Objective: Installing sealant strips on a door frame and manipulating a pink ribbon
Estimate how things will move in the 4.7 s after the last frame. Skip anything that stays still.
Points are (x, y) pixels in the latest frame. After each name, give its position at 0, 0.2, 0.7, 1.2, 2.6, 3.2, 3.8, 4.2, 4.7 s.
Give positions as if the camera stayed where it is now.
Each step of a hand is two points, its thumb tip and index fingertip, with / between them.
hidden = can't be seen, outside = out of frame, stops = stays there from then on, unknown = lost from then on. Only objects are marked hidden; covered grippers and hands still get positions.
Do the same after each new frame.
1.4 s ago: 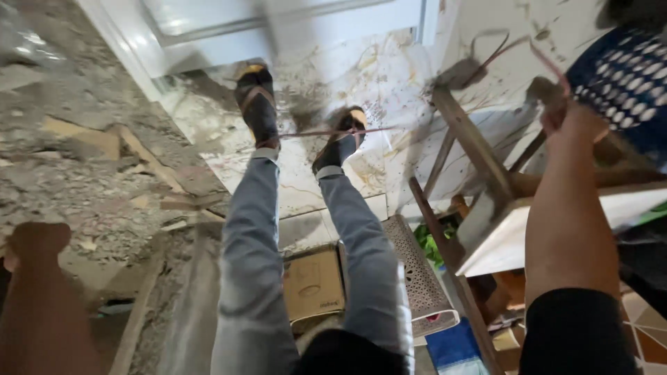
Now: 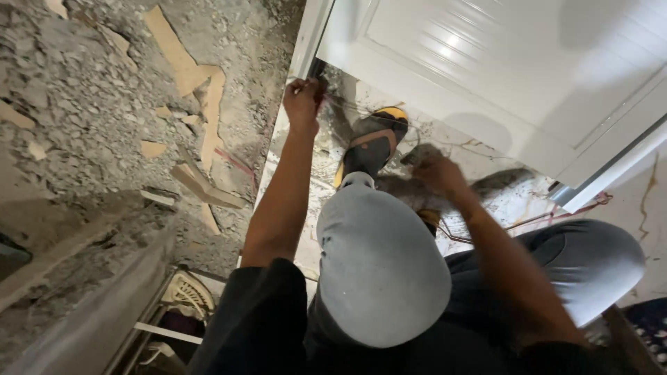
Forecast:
pink ribbon: (370, 112) (369, 120) (405, 138) (344, 94) (318, 103) (327, 78) (444, 131) (515, 163) (616, 208)
white door with frame: (495, 73) (495, 73) (495, 73) (493, 88) (489, 76) (485, 71) (503, 55) (487, 73) (489, 60)
left hand: (310, 79)/(303, 82) (303, 85)/(298, 85) (290, 64)/(291, 67) (285, 72)/(283, 68) (292, 68)/(294, 55) (291, 52)/(296, 50) unknown
right hand: (422, 174)/(418, 172) (415, 176)/(423, 182) (488, 180)/(484, 180) (487, 145)/(482, 143) (499, 129)/(482, 125) (499, 128)/(480, 124) (504, 129)/(487, 128) (498, 134)/(476, 132) (491, 144)/(477, 151)

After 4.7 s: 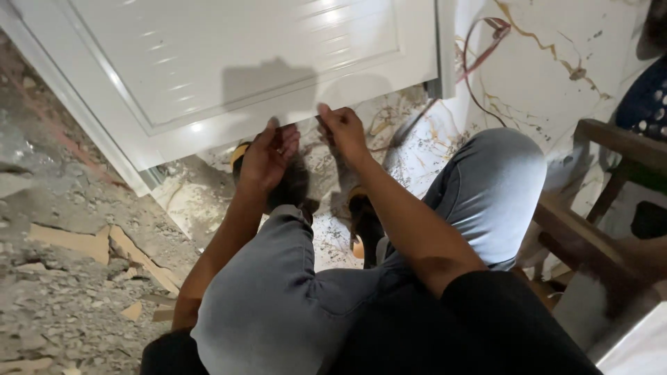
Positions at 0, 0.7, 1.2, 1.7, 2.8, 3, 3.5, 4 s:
pink ribbon: (474, 63) (418, 111) (522, 67) (476, 11) (450, 77) (463, 68) (448, 97) (443, 94)
white door with frame: (240, 57) (220, 36) (219, 41) (220, 32) (244, 27) (243, 20) (250, 26) (239, 22)
left hand: (269, 118)/(278, 127) (265, 102)/(282, 113) (267, 111)/(276, 109) (264, 112)/(269, 109) (489, 88)/(437, 102) (477, 90)/(428, 80) (394, 82)/(417, 81) (406, 70)/(421, 84)
right hand: (327, 104)/(332, 115) (441, 103)/(439, 106) (486, 55)/(484, 45) (476, 16)/(472, 19) (453, 83)/(456, 80) (457, 85)/(462, 82) (458, 84)/(452, 81) (453, 85)/(450, 85)

